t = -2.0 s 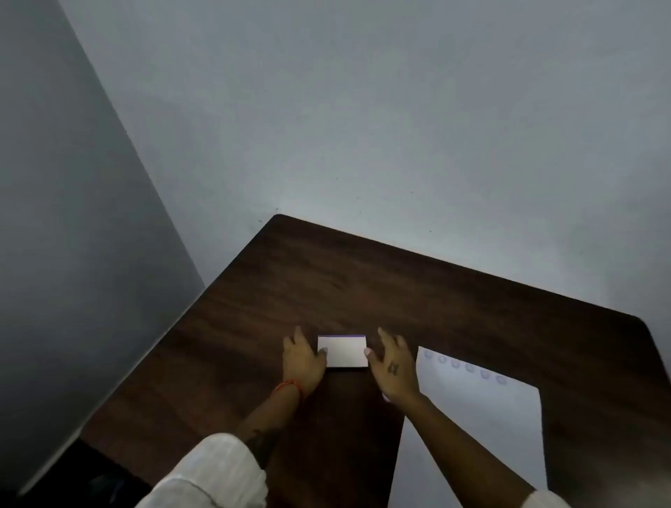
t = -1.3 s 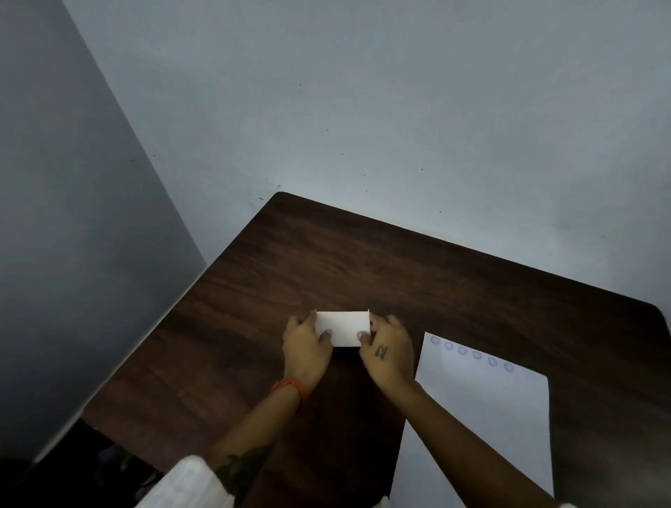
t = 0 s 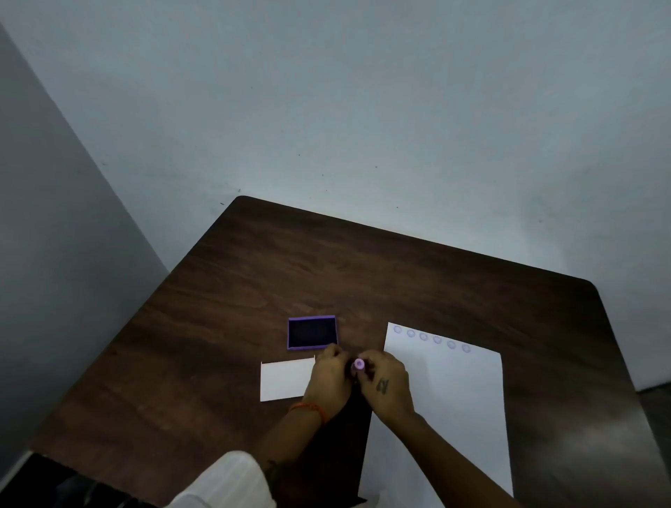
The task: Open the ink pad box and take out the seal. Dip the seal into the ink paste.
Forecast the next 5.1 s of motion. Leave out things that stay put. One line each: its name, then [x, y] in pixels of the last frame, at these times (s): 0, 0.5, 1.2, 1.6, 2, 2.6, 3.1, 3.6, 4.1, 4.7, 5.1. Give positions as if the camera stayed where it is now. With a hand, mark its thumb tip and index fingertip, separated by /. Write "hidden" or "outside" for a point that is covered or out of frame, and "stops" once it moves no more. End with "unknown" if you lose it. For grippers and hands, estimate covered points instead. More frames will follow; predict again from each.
small lilac seal stamp: [360, 364] [369, 354] [381, 345] [388, 338] [384, 329] [346, 321] [304, 335] stops
round lilac stamp cap: [359, 368] [361, 355] [354, 354] [359, 375] stops
left hand: [352, 367]/[355, 363] [364, 360]/[361, 345] [359, 360]/[355, 342] [361, 375]/[361, 363] [326, 346]/[324, 323] [301, 347]/[294, 307] stops
right hand: [352, 360]/[357, 357] [367, 351]/[363, 350] [383, 350]/[378, 341] [393, 347]/[384, 335] [384, 339]/[378, 326] [348, 324]/[341, 312] [306, 333]/[296, 320] [304, 328]/[300, 323] [301, 329]/[287, 306] [300, 337]/[290, 320] [300, 332]/[294, 320]

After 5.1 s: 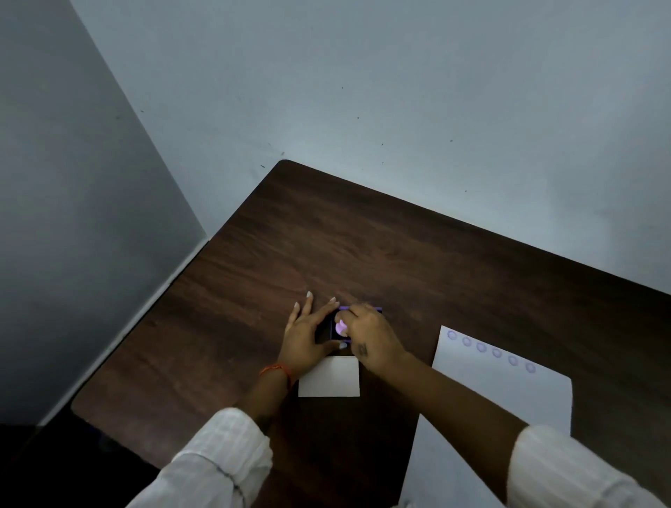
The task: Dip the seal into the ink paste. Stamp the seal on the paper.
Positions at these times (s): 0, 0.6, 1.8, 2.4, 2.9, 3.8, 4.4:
small lilac seal stamp: [343, 327] [356, 333] [367, 332] [371, 320] [369, 319] [551, 397] [600, 389]
left hand: [345, 338]/[337, 296] [344, 340]/[338, 296] [344, 341]/[338, 296] [345, 341]/[339, 296] [345, 340]/[338, 296] [402, 340]/[388, 294] [510, 398]/[512, 346]
right hand: [344, 326]/[338, 312] [357, 335]/[349, 320] [366, 331]/[361, 321] [371, 317]/[367, 310] [370, 324]/[365, 308] [554, 406]/[539, 388] [592, 390]/[600, 382]

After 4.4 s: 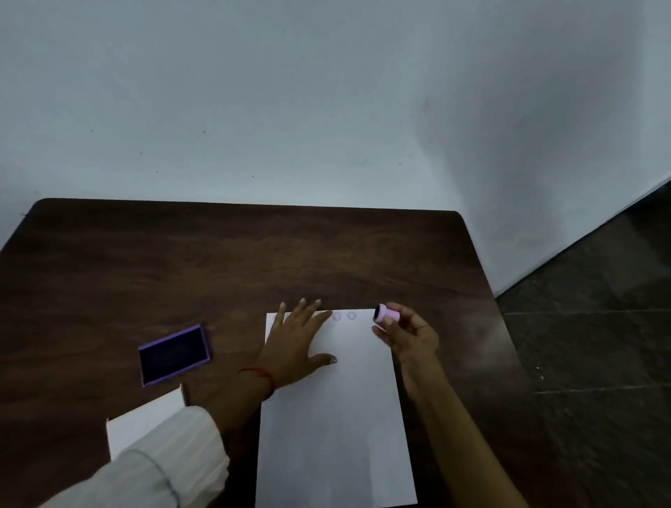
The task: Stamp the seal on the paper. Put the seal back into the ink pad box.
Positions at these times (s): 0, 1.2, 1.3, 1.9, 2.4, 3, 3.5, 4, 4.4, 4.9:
small lilac seal stamp: [386, 314] [365, 314] [365, 314] [368, 311] [336, 356] [299, 394] [289, 397] [244, 407] [235, 420] [234, 428]
round lilac stamp cap: hidden hidden hidden hidden hidden [235, 390] [239, 404] [222, 412] [219, 425] [218, 436]
left hand: [336, 353]/[329, 306] [335, 355]/[327, 305] [335, 356]/[327, 306] [335, 355]/[327, 302] [249, 384]/[230, 335] [237, 402]/[226, 376] [243, 411]/[237, 396] [230, 422]/[226, 401] [227, 432]/[224, 417] [226, 439]/[222, 428]
right hand: [381, 318]/[385, 308] [365, 311]/[363, 306] [366, 312]/[363, 308] [372, 310]/[366, 309] [337, 361]/[328, 354] [303, 397]/[293, 389] [287, 400]/[282, 392] [234, 406]/[240, 391] [218, 425]/[222, 409] [232, 412]/[234, 411]

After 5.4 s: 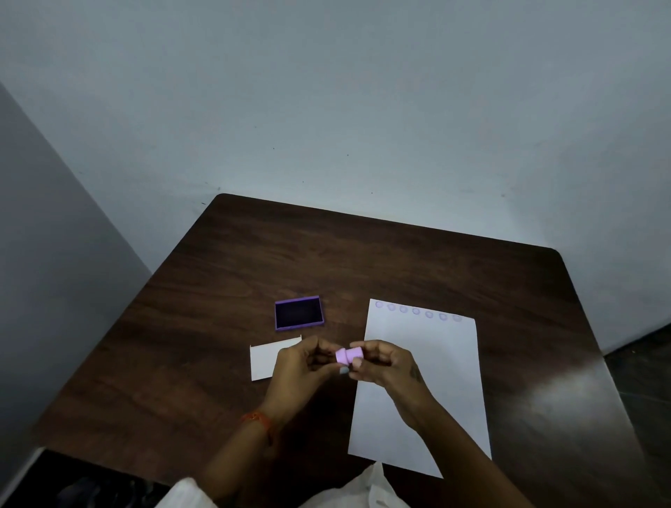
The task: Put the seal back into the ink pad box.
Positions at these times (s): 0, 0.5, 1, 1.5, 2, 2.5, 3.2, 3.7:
white ink pad lid: [276, 358] [276, 358] [276, 358] [276, 358] [276, 358] [296, 313] [301, 322] [300, 323]
small lilac seal stamp: [354, 355] [349, 338] [342, 341] [342, 341] [341, 341] hidden hidden hidden
round lilac stamp cap: [342, 356] [338, 341] [340, 345] [341, 345] [341, 346] hidden hidden hidden
left hand: [348, 362]/[343, 352] [340, 348]/[338, 328] [335, 354]/[328, 330] [281, 343]/[258, 316] [276, 368]/[246, 347] [290, 324]/[264, 303] [293, 328]/[273, 312] [281, 325]/[273, 315]
right hand: [348, 356]/[349, 346] [337, 340]/[343, 337] [338, 332]/[341, 345] [296, 333]/[314, 306] [284, 365]/[297, 335] [303, 318]/[316, 299] [310, 321]/[322, 307] [314, 321]/[322, 311]

